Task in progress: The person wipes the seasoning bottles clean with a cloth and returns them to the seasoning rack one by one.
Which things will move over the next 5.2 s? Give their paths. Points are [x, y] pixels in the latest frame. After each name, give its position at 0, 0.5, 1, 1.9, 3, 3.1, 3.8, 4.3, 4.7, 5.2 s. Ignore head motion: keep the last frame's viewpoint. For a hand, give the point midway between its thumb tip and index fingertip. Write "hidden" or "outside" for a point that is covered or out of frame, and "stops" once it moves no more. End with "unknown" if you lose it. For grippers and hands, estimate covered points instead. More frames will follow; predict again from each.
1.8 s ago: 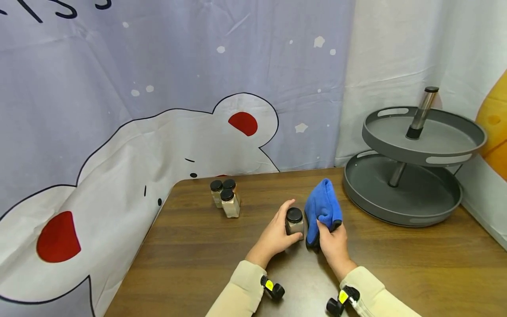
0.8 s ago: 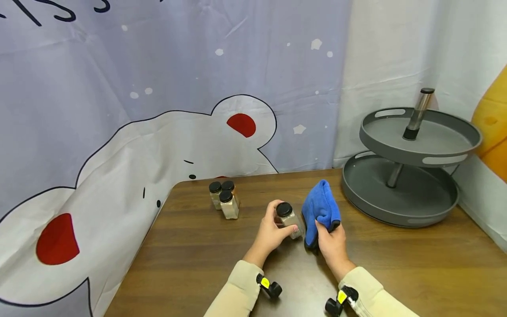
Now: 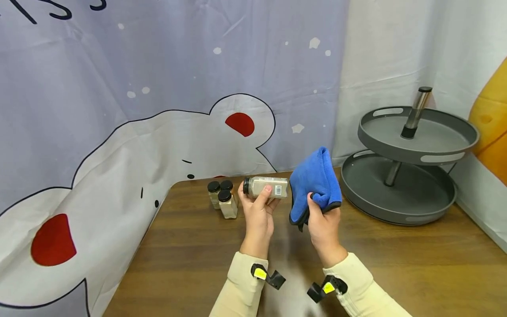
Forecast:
black-capped jar of beige seasoning: [266, 187] [265, 187] [279, 195] [267, 193] [262, 189] [266, 190] [279, 213] [290, 229] [292, 227] [288, 213]
blue cloth with black trim: [314, 186] [303, 186] [308, 189] [301, 191] [335, 172] [333, 173] [289, 195] [306, 204] [298, 199] [288, 194]
left hand: [260, 182] [261, 183] [280, 193] [267, 187] [265, 186] [269, 190] [286, 206] [289, 215] [298, 209] [292, 211]
right hand: [313, 186] [297, 194] [303, 184] [298, 193] [340, 169] [337, 170] [292, 193] [307, 204] [298, 200] [294, 197]

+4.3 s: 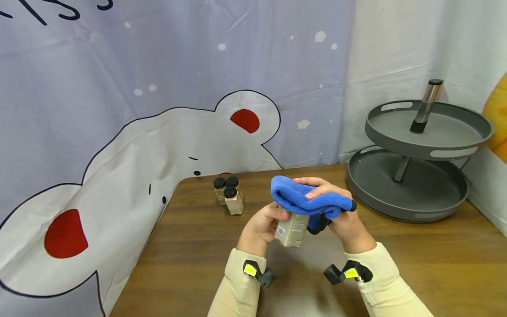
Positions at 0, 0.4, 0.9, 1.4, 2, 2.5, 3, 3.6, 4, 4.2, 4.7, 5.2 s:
black-capped jar of beige seasoning: [295, 225] [297, 223] [294, 209] [291, 217] [279, 201] [273, 195] [273, 194] [275, 194] [299, 199] [303, 200] [307, 205] [310, 205]
blue cloth with black trim: [311, 200] [303, 196] [293, 190] [300, 194] [329, 197] [334, 208] [332, 231] [333, 245] [339, 249] stops
left hand: [294, 212] [303, 206] [297, 207] [297, 207] [283, 196] [275, 189] [275, 188] [278, 189] [301, 195] [304, 196] [311, 203] [311, 205]
right hand: [312, 200] [303, 196] [299, 193] [299, 191] [332, 182] [332, 196] [321, 232] [313, 249] [317, 190] [314, 185] [308, 193] [309, 192]

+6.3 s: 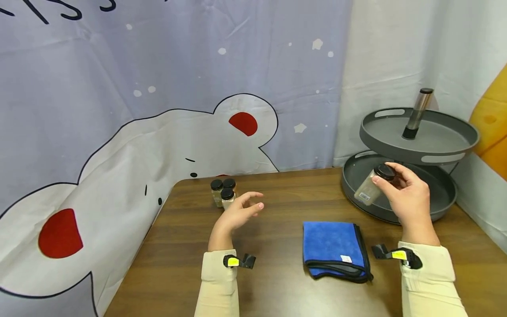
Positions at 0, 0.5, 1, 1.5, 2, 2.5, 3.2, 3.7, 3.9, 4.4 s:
black-capped jar of beige seasoning: [373, 185] [410, 188] [422, 179] [422, 176] [423, 177] [421, 177] [426, 175] stops
left hand: [263, 200] [260, 201] [249, 204] [234, 201] [227, 199] [223, 199] [210, 195] [217, 196] [222, 194] [233, 190]
right hand: [376, 171] [414, 172] [423, 167] [428, 167] [431, 166] [429, 161] [443, 171] [367, 198] [332, 221] [318, 237]

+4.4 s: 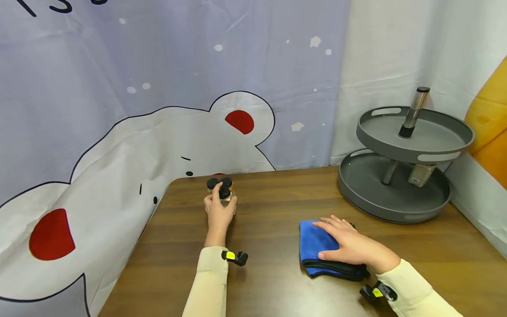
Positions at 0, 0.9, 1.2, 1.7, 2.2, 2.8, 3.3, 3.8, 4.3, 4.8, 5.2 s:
blue cloth with black trim: [331, 249] [331, 249] [331, 249] [331, 249] [331, 249] [330, 247] [329, 239] [325, 218] [312, 198] [297, 205] [298, 207]
black-capped jar of white seasoning: [227, 200] [246, 205] [265, 215] [280, 224] [283, 226] [282, 224] [282, 225] [283, 224] [283, 223] [286, 222] [287, 222]
left hand: [229, 189] [246, 196] [265, 203] [281, 214] [282, 216] [282, 216] [282, 216] [282, 216] [284, 216] stops
right hand: [315, 236] [307, 231] [308, 234] [309, 238] [313, 247] [317, 250] [317, 239] [317, 205] [310, 188] [294, 205] [294, 205]

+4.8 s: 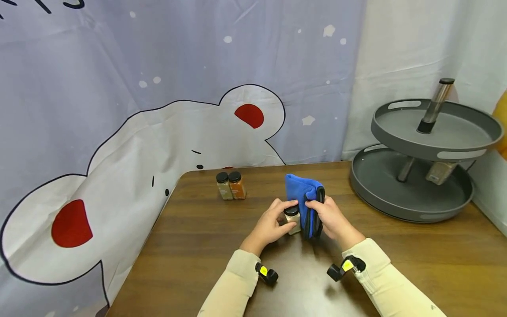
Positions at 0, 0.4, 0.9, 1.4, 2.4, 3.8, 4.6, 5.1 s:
blue cloth with black trim: [306, 202] [307, 204] [307, 205] [308, 205] [308, 206] [309, 205] [332, 186] [329, 188]
left hand: [295, 211] [295, 211] [295, 211] [295, 212] [296, 212] [296, 212] [293, 201] [295, 206]
right hand: [303, 202] [303, 201] [302, 204] [304, 205] [305, 205] [307, 203] [334, 183] [330, 185]

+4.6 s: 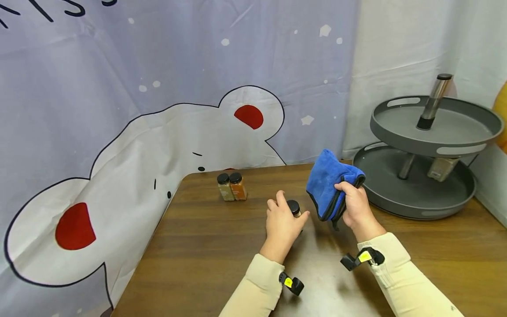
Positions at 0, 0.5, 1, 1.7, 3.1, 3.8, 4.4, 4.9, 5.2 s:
blue cloth with black trim: [332, 185] [328, 186] [324, 189] [310, 204] [311, 201] [311, 201] [311, 202] [312, 196] [310, 202]
left hand: [294, 201] [296, 205] [296, 209] stops
right hand: [334, 181] [330, 183] [325, 184] [307, 204] [307, 200] [307, 199] [308, 201] [309, 197] [307, 201]

